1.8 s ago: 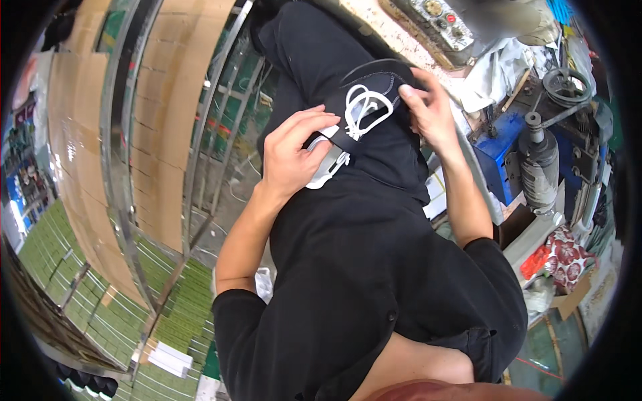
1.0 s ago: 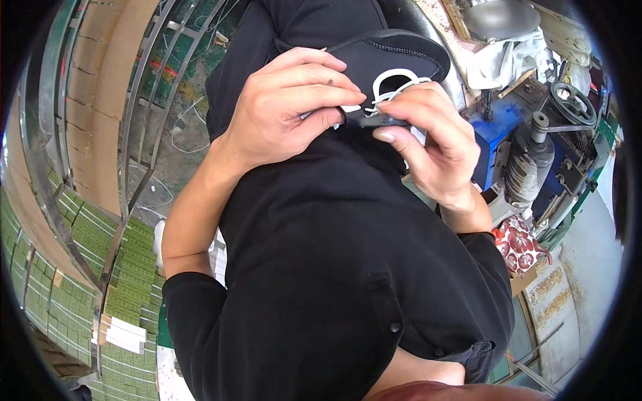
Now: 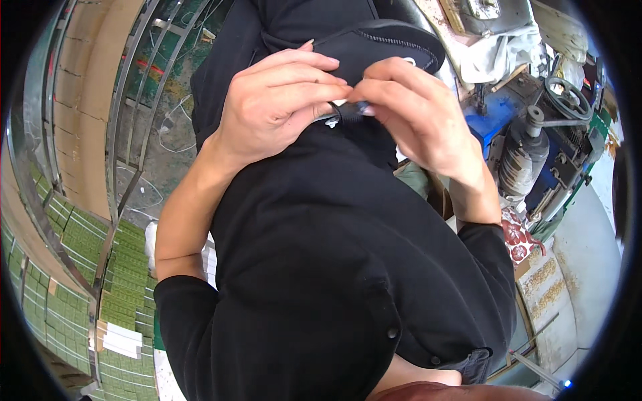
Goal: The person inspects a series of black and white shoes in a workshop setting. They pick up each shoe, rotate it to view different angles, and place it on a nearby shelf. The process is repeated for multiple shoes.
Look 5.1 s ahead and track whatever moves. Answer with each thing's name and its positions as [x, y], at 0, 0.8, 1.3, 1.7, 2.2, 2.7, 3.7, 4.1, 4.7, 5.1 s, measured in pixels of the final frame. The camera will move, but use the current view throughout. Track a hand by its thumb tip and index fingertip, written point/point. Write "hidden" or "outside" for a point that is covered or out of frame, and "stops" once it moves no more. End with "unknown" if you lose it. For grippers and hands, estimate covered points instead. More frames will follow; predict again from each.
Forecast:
black shoe with white laces: [356, 58] [355, 54] [358, 54] [354, 58] [336, 63] hidden hidden hidden hidden hidden
black shoe with white laces: hidden hidden hidden hidden hidden hidden hidden hidden [392, 13] [441, 3]
small dark rubber block: [361, 106] [355, 104] [352, 113] [373, 87] [465, 50] [453, 15] hidden hidden hidden hidden
left hand: [330, 105]/[345, 91] [330, 100]/[342, 86] [331, 95]/[344, 82] [327, 94]/[344, 81] [306, 121]/[299, 68] [75, 134]/[46, 126] unknown
right hand: [372, 107]/[360, 92] [366, 106]/[358, 88] [369, 105]/[358, 88] [376, 92]/[366, 77] [455, 53]/[461, 37] [451, 20]/[449, 10] [355, 30]/[349, 9] [356, 25]/[367, 23] [533, 43]/[498, 30] [537, 59]/[517, 37]

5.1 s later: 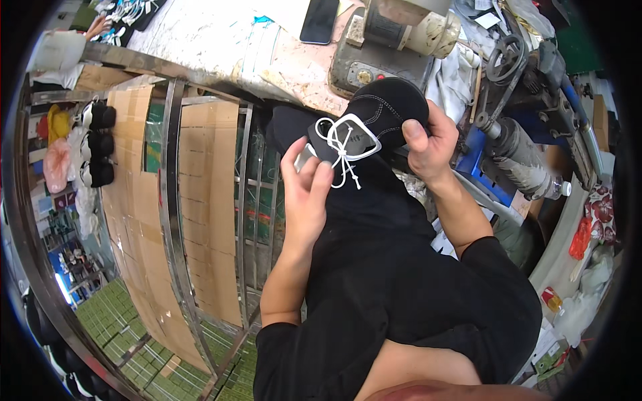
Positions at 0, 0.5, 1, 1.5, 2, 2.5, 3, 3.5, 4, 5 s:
black shoe with white laces: [361, 130] [379, 104] [392, 67] [338, 105] [354, 94] [408, 107] [448, 126] [436, 126] [388, 139] [354, 188]
left hand: [325, 166]/[301, 141] [350, 136]/[315, 111] [369, 92]/[316, 61] [268, 139]/[254, 96] [246, 87]/[267, 55] [300, 89]/[307, 52] [347, 104]/[340, 48] [345, 112]/[338, 64] [307, 138]/[292, 114] [320, 178]/[306, 135]
right hand: [401, 119]/[399, 107] [433, 89]/[418, 95] [473, 62]/[446, 66] [429, 57]/[408, 72] [469, 65]/[440, 76] [516, 133]/[487, 104] [532, 191]/[543, 128] [490, 219]/[538, 165] [450, 186]/[488, 150] [335, 110]/[348, 131]

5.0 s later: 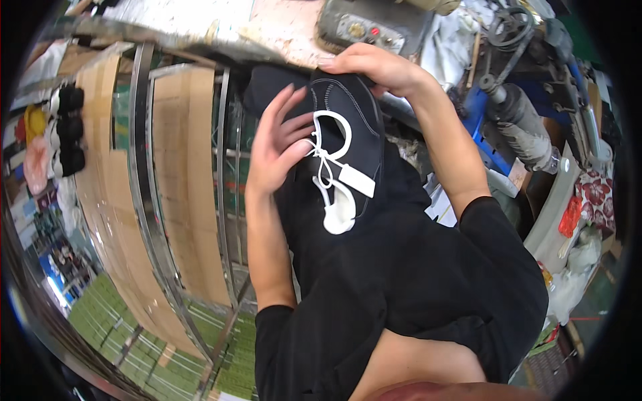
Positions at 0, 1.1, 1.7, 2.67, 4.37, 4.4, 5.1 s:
black shoe with white laces: [344, 150] [349, 150] [361, 143] [83, 96] [107, 62] stops
black shoe with white laces: hidden hidden hidden hidden [339, 88] [337, 89] [400, 35]
small dark rubber block: hidden [337, 94] [354, 47] [347, 113] hidden hidden hidden
left hand: [306, 140]/[288, 92] [328, 121]/[318, 79] [352, 128]/[316, 83] [89, 94]/[88, 97] [315, 160]/[269, 133] [314, 150]/[269, 124] [358, 64]/[318, 32]
right hand: [323, 62]/[337, 86] [349, 103]/[342, 93] [356, 50]/[352, 40] [345, 113]/[346, 108] [368, 79]/[367, 36] [367, 83]/[369, 36] [465, 25]/[438, 21]

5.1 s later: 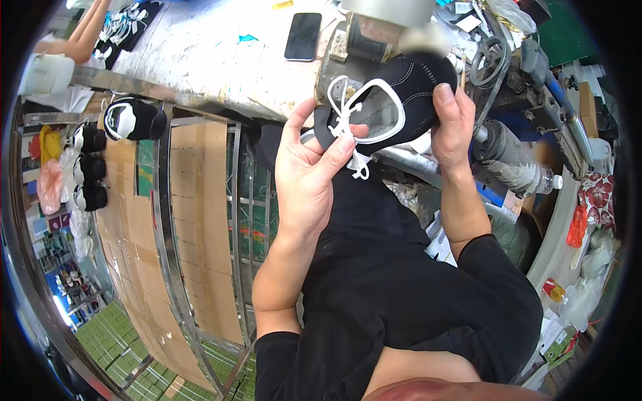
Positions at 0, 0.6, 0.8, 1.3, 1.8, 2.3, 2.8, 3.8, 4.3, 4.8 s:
black shoe with white laces: [381, 103] [367, 109] [348, 104] [343, 103] [354, 121] [382, 137] [417, 121] [384, 134] [351, 146] [396, 111]
left hand: [345, 136]/[314, 104] [280, 138]/[244, 104] [300, 177]/[255, 121] [267, 147]/[235, 104] [247, 127]/[254, 97] [264, 126]/[287, 96] [309, 96]/[322, 72] [308, 182]/[288, 116] [293, 203]/[259, 144] [315, 151]/[285, 71]
right hand: [437, 82]/[415, 80] [443, 54]/[417, 60] [431, 46]/[407, 59] [436, 54]/[407, 67] [468, 106]/[436, 104] [497, 146]/[467, 124] [510, 168]/[503, 124] [462, 161]/[489, 114] [433, 150]/[447, 99] [474, 149]/[502, 102]

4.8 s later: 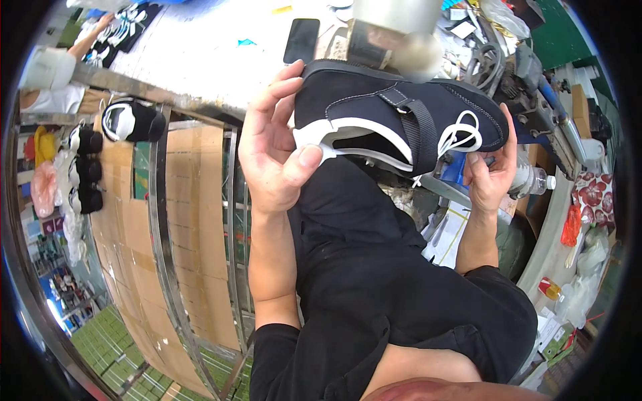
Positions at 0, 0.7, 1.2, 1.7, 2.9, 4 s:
black shoe with white laces: [396, 115] [346, 204] [320, 211] [324, 210] [334, 206] [333, 206]
small dark rubber block: hidden hidden [340, 156] [329, 184] [317, 149] [324, 159]
left hand: [321, 153]/[290, 75] [321, 194]/[298, 144] [305, 190]/[286, 151] [314, 188]/[292, 150] [318, 181]/[300, 151] [312, 184]/[298, 152]
right hand: [470, 152]/[496, 106] [345, 143]/[342, 140] [342, 167]/[335, 150] [337, 188]/[332, 178] [325, 162]/[322, 152] [332, 165]/[325, 156]

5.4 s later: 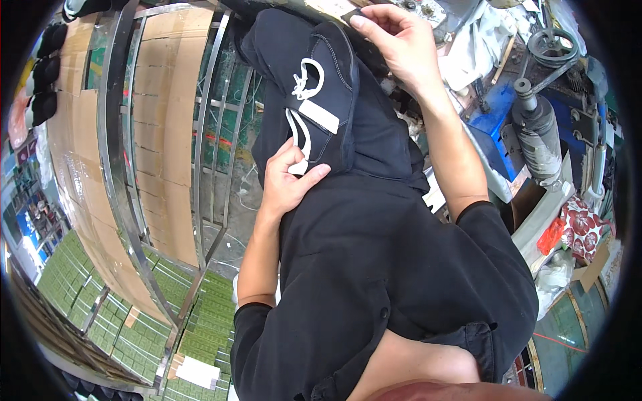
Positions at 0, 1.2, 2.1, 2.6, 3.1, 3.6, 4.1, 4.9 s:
black shoe with white laces: [323, 100] [185, 108] [75, 44] stops
black shoe with white laces: hidden hidden hidden hidden [398, 71] [447, 13] [479, 10] [464, 5]
small dark rubber block: [353, 17] [399, 52] [349, 71] hidden hidden hidden hidden hidden
left hand: [326, 169]/[299, 173] [242, 178]/[211, 192] unknown
right hand: [355, 21]/[360, 15] [401, 58]/[400, 52] [350, 78]/[346, 69] [326, 62]/[343, 76] [519, 49]/[449, 12] [562, 49]/[515, 7] [572, 85]/[536, 45] [550, 90]/[514, 52]

